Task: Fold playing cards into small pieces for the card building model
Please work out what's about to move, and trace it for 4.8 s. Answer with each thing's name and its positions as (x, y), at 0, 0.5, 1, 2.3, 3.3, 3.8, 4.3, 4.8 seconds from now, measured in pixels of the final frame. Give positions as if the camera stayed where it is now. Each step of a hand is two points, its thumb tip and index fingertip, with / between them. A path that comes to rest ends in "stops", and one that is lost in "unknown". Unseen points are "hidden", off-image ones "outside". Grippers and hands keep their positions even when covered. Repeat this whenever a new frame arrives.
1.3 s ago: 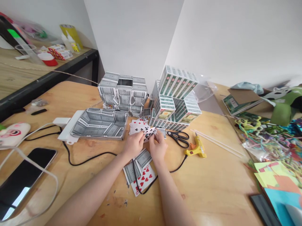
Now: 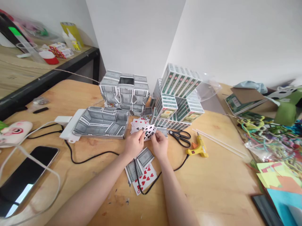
left hand: (144, 134)/(143, 139) (144, 135)/(143, 140) (145, 135)/(143, 140) (150, 135)/(145, 141) (146, 132)/(143, 141) (144, 131)/(142, 140) (143, 132)/(146, 129) (143, 134)/(146, 132)
right hand: (154, 135)/(151, 133) (153, 136)/(152, 134) (153, 136)/(150, 135) (157, 132)/(152, 138) (155, 134)/(154, 144) (152, 135)/(153, 142) (154, 134)/(150, 138) (155, 135)/(152, 134)

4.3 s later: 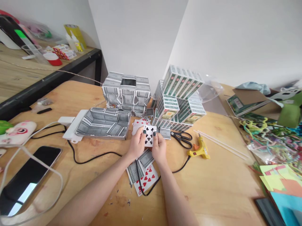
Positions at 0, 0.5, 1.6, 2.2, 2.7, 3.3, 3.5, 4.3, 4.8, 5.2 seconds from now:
left hand: (144, 133)/(147, 130) (145, 135)/(148, 133) (144, 136)/(147, 136) (147, 135)/(148, 133) (146, 136)/(149, 130) (149, 137)/(151, 134) (148, 137)/(150, 135) (145, 134)/(147, 132) (146, 135)/(147, 137) (146, 134)/(147, 134)

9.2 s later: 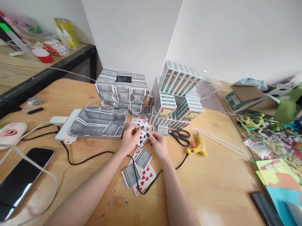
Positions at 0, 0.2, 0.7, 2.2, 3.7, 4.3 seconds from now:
clubs playing card: (143, 137) (146, 137) (149, 139) (147, 142) (146, 142) (145, 144)
left hand: (142, 130)/(143, 130) (144, 132)/(145, 131) (147, 136)/(147, 133) (146, 135)/(147, 136) (144, 134)/(142, 141) (146, 135)/(142, 142)
right hand: (149, 134)/(147, 135) (151, 133)/(149, 132) (153, 133)/(151, 130) (152, 135)/(150, 136) (148, 136)/(148, 135) (148, 137)/(149, 138)

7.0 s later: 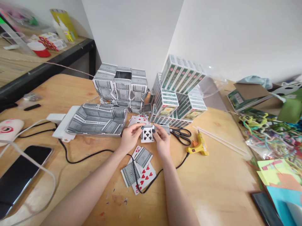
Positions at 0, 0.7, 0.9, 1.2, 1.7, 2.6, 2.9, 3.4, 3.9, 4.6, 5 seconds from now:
left hand: (143, 130)/(146, 126) (143, 130)/(147, 130) (148, 137)/(149, 127) (150, 139)/(149, 125) (150, 142)/(149, 127) (146, 133)/(147, 131) (147, 133)/(148, 132) (146, 135)/(145, 137) (146, 134)/(147, 134) (146, 135)/(146, 137) (146, 133)/(145, 129)
right hand: (154, 132)/(154, 125) (153, 135)/(151, 128) (154, 133)/(154, 129) (156, 132)/(156, 129) (155, 133)/(156, 130) (153, 132)/(152, 131) (150, 134)/(150, 133) (147, 137)/(147, 136) (148, 136)/(148, 136) (147, 137)/(147, 138) (152, 134)/(152, 134)

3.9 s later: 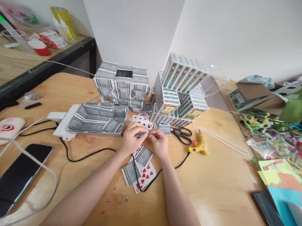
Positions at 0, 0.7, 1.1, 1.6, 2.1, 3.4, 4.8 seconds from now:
left hand: (147, 133)/(148, 133) (147, 134)/(146, 136) (147, 132)/(146, 128) (144, 132)/(145, 131) (145, 134)/(146, 132) (149, 134)/(147, 133) (142, 127)/(142, 130)
right hand: (149, 135)/(149, 135) (148, 136)/(148, 137) (153, 133)/(152, 133) (156, 132)/(154, 130) (156, 132)/(156, 134) (155, 132)/(154, 127) (148, 135)/(151, 131)

